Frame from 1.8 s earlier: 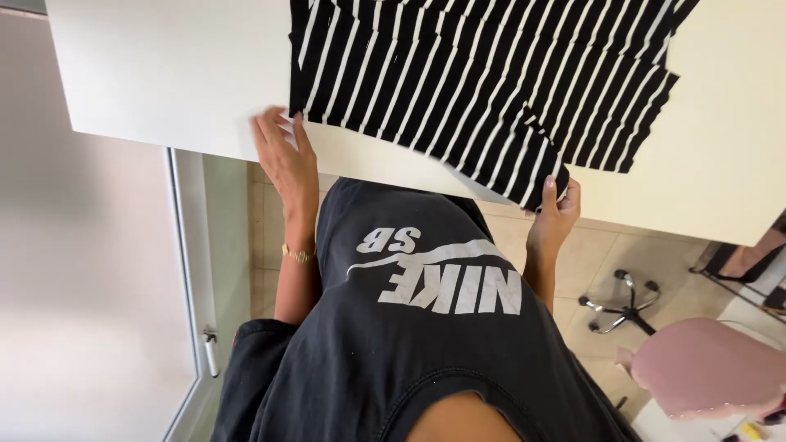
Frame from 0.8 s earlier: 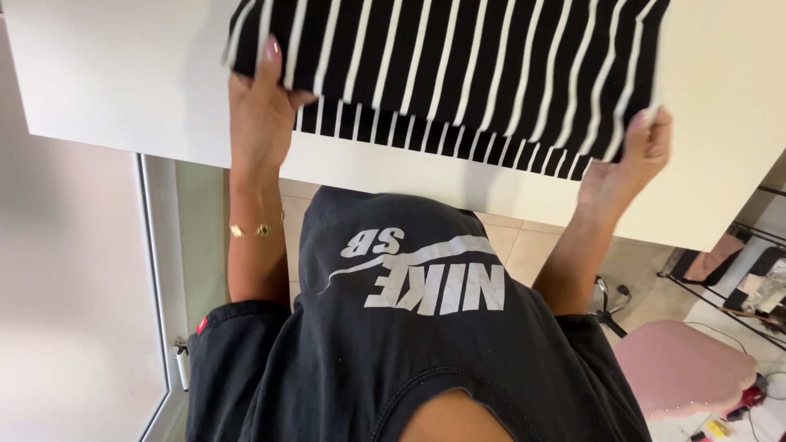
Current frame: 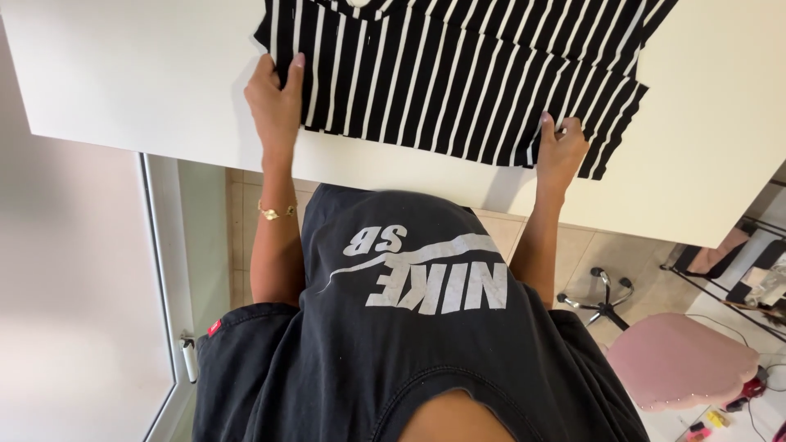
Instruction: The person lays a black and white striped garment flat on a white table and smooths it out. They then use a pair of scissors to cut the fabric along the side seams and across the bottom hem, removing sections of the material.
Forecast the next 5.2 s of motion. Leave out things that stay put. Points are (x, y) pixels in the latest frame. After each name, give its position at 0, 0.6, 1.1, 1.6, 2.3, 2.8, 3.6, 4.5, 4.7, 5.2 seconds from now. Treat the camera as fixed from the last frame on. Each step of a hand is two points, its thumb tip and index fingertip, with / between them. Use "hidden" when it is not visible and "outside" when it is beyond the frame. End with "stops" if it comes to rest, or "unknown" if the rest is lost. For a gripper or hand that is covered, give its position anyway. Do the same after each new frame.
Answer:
black garment with white stripes: (454, 61) (449, 85) (464, 81) (456, 78) (462, 61) (477, 44) (473, 13) (474, 10) (476, 8) (476, 33)
left hand: (299, 57)/(279, 87) (306, 69)/(298, 99) (285, 12)/(262, 63) (311, 64)/(303, 75) (310, 36)/(289, 41) (299, 38)/(296, 31) (320, 105)/(313, 111) (297, 93)/(277, 98) (330, 61)/(327, 30) (353, 67)/(338, 20)
right hand: (547, 112)/(555, 135) (577, 126)/(578, 132) (644, 89)/(641, 98) (566, 122)/(570, 134) (574, 101)/(586, 96) (320, 58)/outside (303, 27)/(297, 24) (293, 13)/outside (366, 11)/outside (433, 73)/(452, 37)

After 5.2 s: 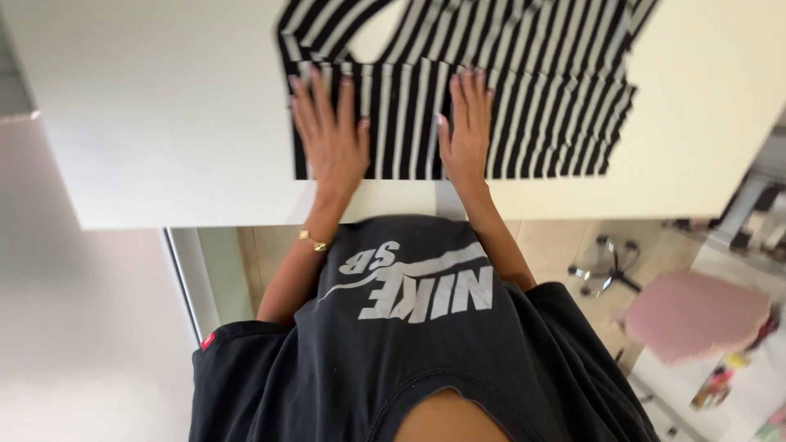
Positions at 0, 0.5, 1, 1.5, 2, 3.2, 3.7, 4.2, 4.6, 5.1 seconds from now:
black garment with white stripes: (473, 61) (473, 61) (479, 76) (477, 78) (495, 71) (479, 71) (479, 71) (479, 62) (478, 48) (471, 56)
left hand: (365, 117)/(346, 79) (468, 131)/(458, 91) (476, 130)/(465, 90) (475, 130)/(464, 89) (547, 145)/(570, 107) (567, 150)/(588, 102) (441, 135)/(432, 96) (301, 98)/(301, 94) (298, 89)/(284, 82) (278, 79)/(284, 79)
right hand: (441, 112)/(455, 79) (647, 136)/(655, 125) (563, 117)/(583, 118) (582, 112)/(582, 116) (599, 93)/(594, 107) (551, 169)/(570, 159) (505, 132)/(515, 96) (357, 100)/(361, 88) (318, 83)/(322, 72) (323, 84)/(317, 69)

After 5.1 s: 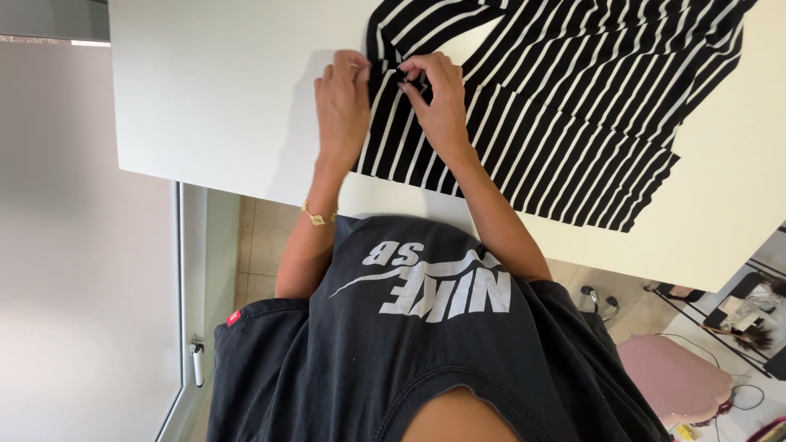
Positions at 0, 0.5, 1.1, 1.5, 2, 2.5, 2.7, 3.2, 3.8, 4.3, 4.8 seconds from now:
black garment with white stripes: (547, 92) (546, 88) (543, 87) (536, 92) (531, 91) (529, 82) (527, 81) (528, 83) (509, 118) stops
left hand: (360, 68)/(365, 70) (385, 116)/(402, 142) (395, 140)/(401, 138) (397, 139)/(402, 138) (404, 137)/(404, 141) (401, 135)/(399, 137) (400, 135)/(400, 137) (389, 130)/(395, 123) outside outside (630, 33)/(643, 38)
right hand: (401, 84)/(403, 69) (407, 123)/(402, 106) (392, 121)/(399, 119) (403, 103)/(406, 105) (479, 152)/(479, 150) (486, 153)/(488, 152) (485, 152)/(488, 152) (487, 157)/(490, 156) outside outside (703, 140)/(702, 144)

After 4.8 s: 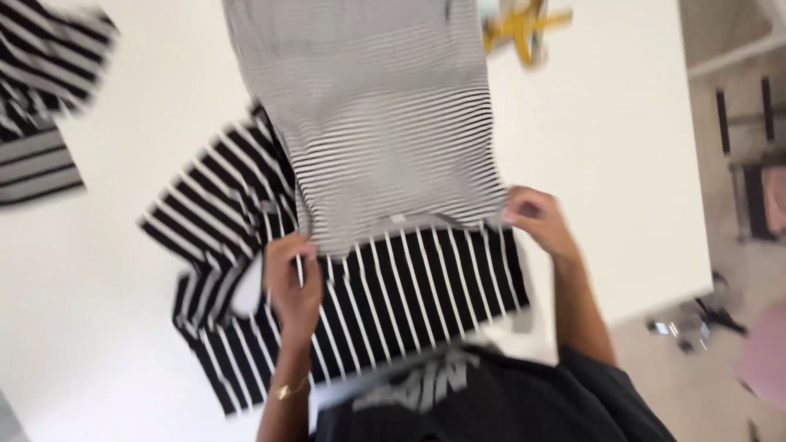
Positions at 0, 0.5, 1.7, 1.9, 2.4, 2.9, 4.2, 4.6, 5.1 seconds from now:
white top with thin black stripes: (381, 117) (385, 150) (377, 139) (375, 140) (354, 115) (340, 108) (367, 65) (408, 21) (408, 21)
left hand: (308, 249)/(311, 254) (331, 264)/(314, 248) (337, 265)/(343, 242) (336, 266)/(344, 242) (338, 258)/(338, 236) (338, 258)/(340, 232) (274, 119)/(266, 110) (327, 312)/(317, 296) (200, 377)/(169, 382)
right hand: (499, 217)/(508, 216) (482, 217)/(487, 215) (482, 215)/(486, 211) (479, 216)/(484, 213) (405, 183)/(403, 179) (370, 191)/(373, 193) outside/(537, 10) (445, 187)/(450, 188) (309, 346)/(316, 344)

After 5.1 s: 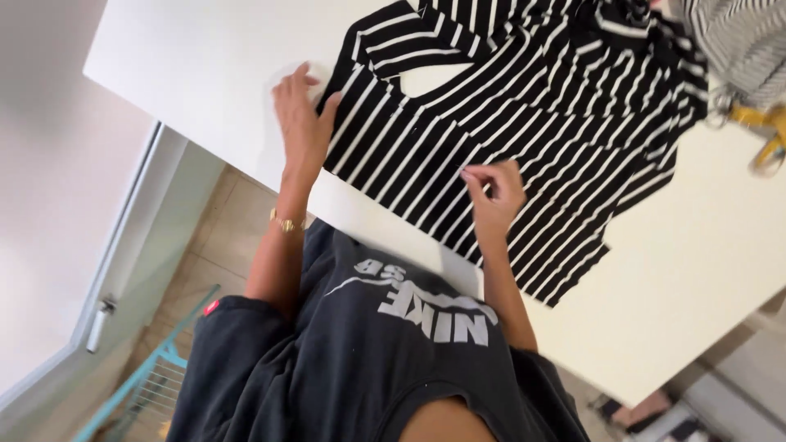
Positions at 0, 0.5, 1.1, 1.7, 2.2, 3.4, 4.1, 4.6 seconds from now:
black garment with white stripes: (522, 129) (503, 142) (477, 144) (487, 147) (487, 147) (497, 150) (498, 138) (498, 133)
left hand: (334, 94)/(312, 68) (358, 58)/(341, 53) (343, 54)/(340, 36) (406, 148)/(417, 108) (396, 148)/(405, 110) (408, 104)/(416, 85) (431, 121)/(436, 104) (437, 120)/(432, 115)
right hand: (465, 169)/(468, 173) (344, 150)/(351, 153) (331, 164)/(338, 169) (438, 158)/(437, 161) (442, 170)/(443, 172) (616, 287)/(622, 291) (529, 165)/(539, 157) (451, 139)/(455, 135)

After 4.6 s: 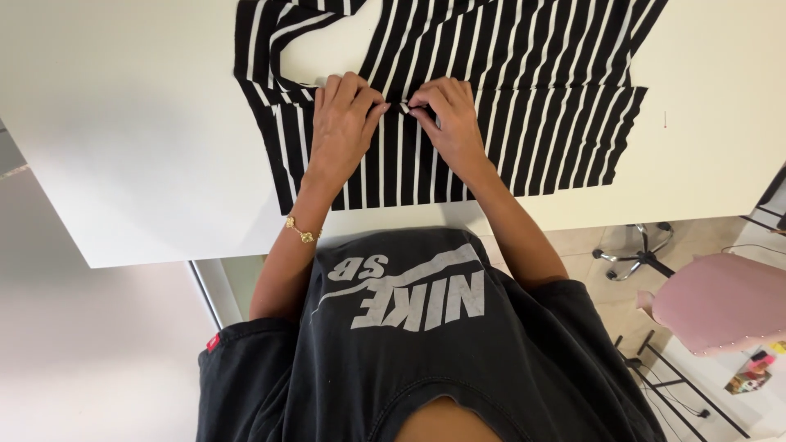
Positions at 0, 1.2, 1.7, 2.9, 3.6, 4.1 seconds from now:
black garment with white stripes: (454, 68) (468, 67) (460, 75) (453, 78) (443, 104) (440, 96)
left hand: (385, 103)/(378, 102) (393, 98)/(398, 100) (292, 136)/(284, 128) (281, 129)/(272, 138) (277, 144)/(272, 144) (364, 157)/(346, 111)
right hand: (412, 106)/(413, 104) (401, 109)/(403, 95) (398, 100)/(401, 94) (395, 106)/(393, 96) (349, 189)/(334, 153) (476, 134)/(465, 131)

